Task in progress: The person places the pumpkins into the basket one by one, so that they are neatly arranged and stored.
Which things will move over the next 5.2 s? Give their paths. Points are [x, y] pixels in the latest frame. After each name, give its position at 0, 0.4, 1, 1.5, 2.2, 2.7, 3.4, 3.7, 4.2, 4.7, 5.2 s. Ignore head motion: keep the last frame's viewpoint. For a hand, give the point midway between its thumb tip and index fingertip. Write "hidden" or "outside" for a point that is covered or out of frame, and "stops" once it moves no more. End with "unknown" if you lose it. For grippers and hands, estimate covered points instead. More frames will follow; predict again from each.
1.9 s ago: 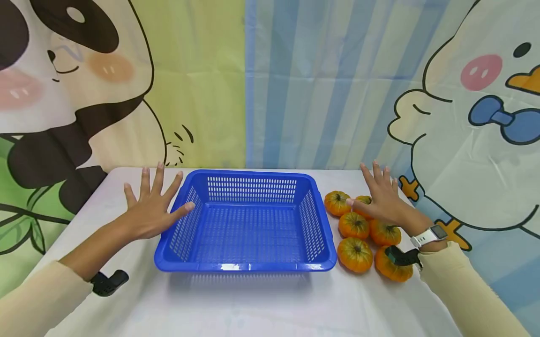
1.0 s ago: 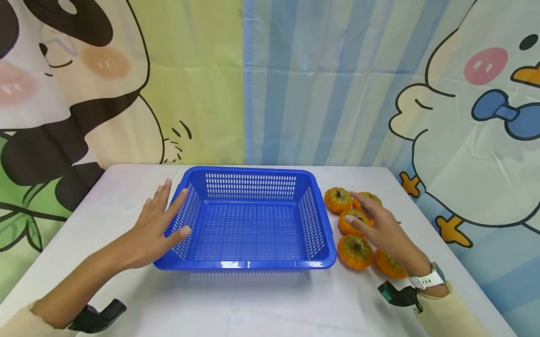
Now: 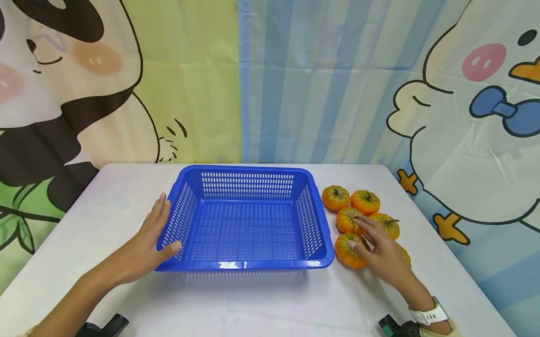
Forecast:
small orange pumpkin: [352, 251] [352, 251] [352, 251] [351, 252] [349, 252] [345, 233] [346, 211] [331, 205] [308, 199] [289, 196] [279, 195]
right hand: [349, 233] [349, 237] [349, 241] [346, 241] [344, 239] [344, 222] [348, 199] [333, 194] [309, 188] [286, 185] [275, 185]

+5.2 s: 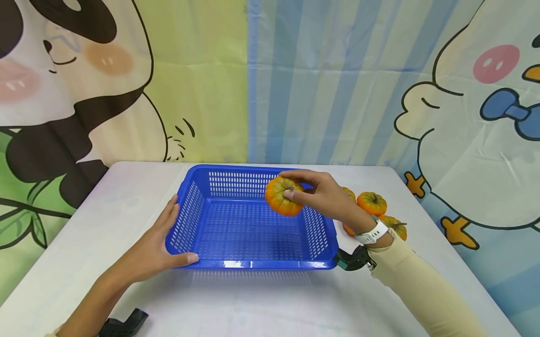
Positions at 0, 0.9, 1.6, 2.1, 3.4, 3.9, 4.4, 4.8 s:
small orange pumpkin: [285, 196] [257, 194] [234, 199] [219, 210] [201, 238] [203, 245] stops
right hand: [281, 185] [250, 185] [228, 192] [210, 204] [188, 232] [192, 241] [193, 243] [190, 239]

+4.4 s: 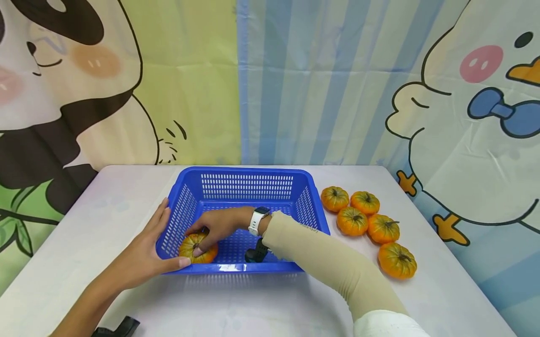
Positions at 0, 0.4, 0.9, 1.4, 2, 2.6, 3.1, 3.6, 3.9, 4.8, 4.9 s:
right hand: [186, 247] [182, 242] [191, 218] [212, 199] [246, 182] [282, 172] [312, 166] [321, 169] [326, 172] [335, 186] [333, 187]

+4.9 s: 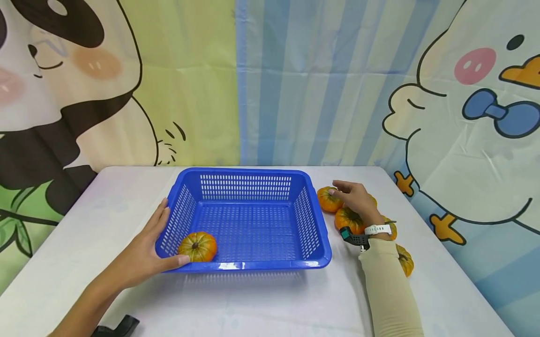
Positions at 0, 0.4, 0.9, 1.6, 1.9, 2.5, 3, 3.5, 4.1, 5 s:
small orange pumpkin: [330, 199] [328, 199] [328, 200] [327, 199] [327, 194] [327, 188] [327, 179] [326, 175] [318, 174] [302, 180]
right hand: [330, 187] [329, 191] [328, 193] [327, 193] [329, 187] [330, 181] [330, 173] [329, 168] [321, 167] [302, 172]

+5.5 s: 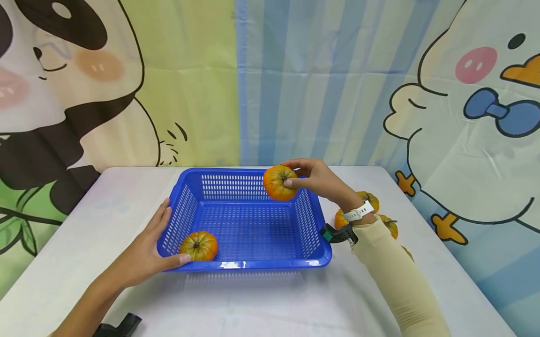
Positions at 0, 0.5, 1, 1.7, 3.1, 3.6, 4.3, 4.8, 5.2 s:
small orange pumpkin: [281, 183] [267, 189] [256, 199] [242, 220] [239, 239] [243, 244] [239, 247] stops
right hand: [281, 175] [266, 182] [251, 193] [236, 214] [231, 234] [235, 235] [233, 237] [232, 235] [233, 225]

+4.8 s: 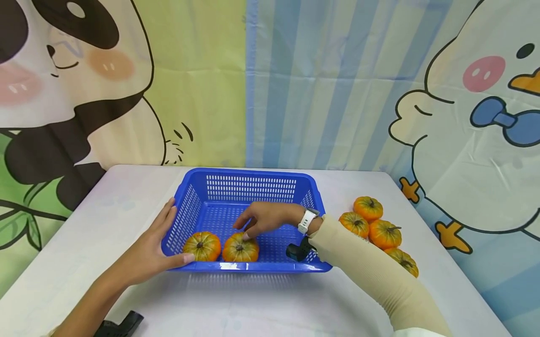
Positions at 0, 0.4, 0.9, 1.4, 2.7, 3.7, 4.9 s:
right hand: [236, 236] [237, 226] [244, 218] [262, 206] [298, 208] [351, 218] [412, 241]

